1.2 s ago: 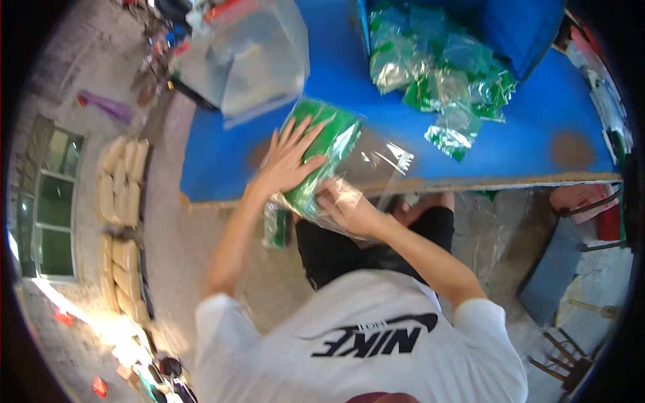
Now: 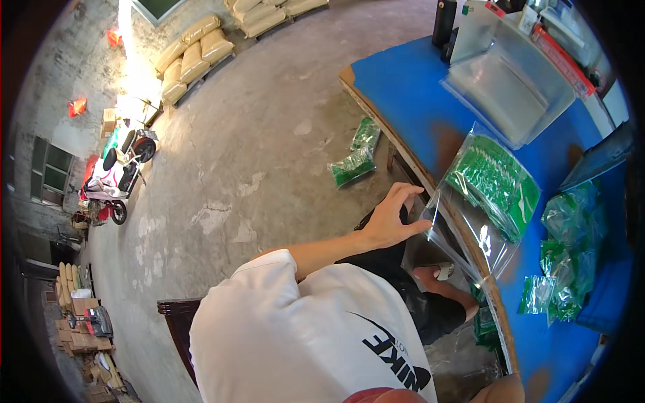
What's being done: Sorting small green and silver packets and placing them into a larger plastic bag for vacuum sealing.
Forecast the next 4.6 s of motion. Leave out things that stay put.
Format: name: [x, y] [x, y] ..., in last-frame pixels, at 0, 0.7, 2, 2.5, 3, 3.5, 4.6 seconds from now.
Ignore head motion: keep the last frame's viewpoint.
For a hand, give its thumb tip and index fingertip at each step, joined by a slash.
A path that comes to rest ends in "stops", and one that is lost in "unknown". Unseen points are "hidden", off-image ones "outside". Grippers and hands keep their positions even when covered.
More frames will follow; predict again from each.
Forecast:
large clear plastic bag filled with green packets: [489, 191] [489, 193] [485, 195] [483, 198] [479, 194] [483, 191] [497, 167]
left hand: [425, 226]/[421, 191] [423, 237]/[416, 193] [478, 153]/[470, 131] [448, 137]/[443, 131] [402, 185]/[419, 191] [432, 167]/[432, 164] [483, 84]/[482, 98]
right hand: [472, 319]/[462, 316] [509, 289]/[497, 289] [404, 245]/[410, 242] [438, 384]/[430, 388] [473, 289]/[488, 272] [514, 266]/[518, 260] [579, 193]/[569, 195]

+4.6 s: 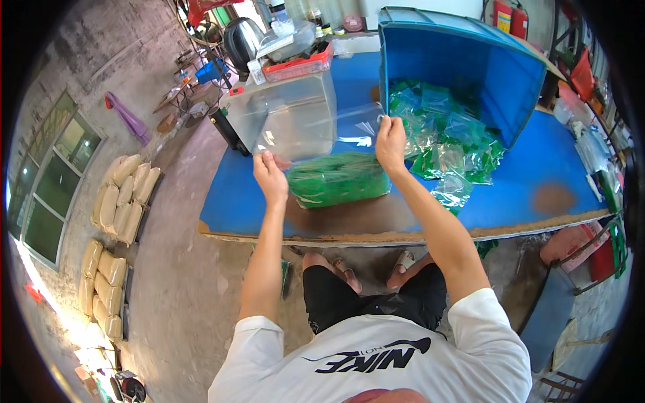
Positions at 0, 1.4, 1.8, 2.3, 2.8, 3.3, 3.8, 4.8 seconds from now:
large clear plastic bag filled with green packets: [337, 175] [348, 244] [323, 285] [269, 273] [235, 282] stops
left hand: [262, 154]/[271, 161] [318, 240]/[285, 235] [284, 278]/[300, 268] [222, 290]/[224, 293] [236, 158]/[235, 160] [240, 113]/[242, 112] [252, 86]/[256, 84] [240, 101]/[242, 102]
right hand: [382, 118]/[381, 128] [363, 200]/[384, 181] [315, 258]/[317, 253] [302, 221]/[300, 205] [313, 224]/[311, 208] [313, 227]/[310, 209] [307, 234]/[306, 214] [300, 239]/[302, 218]

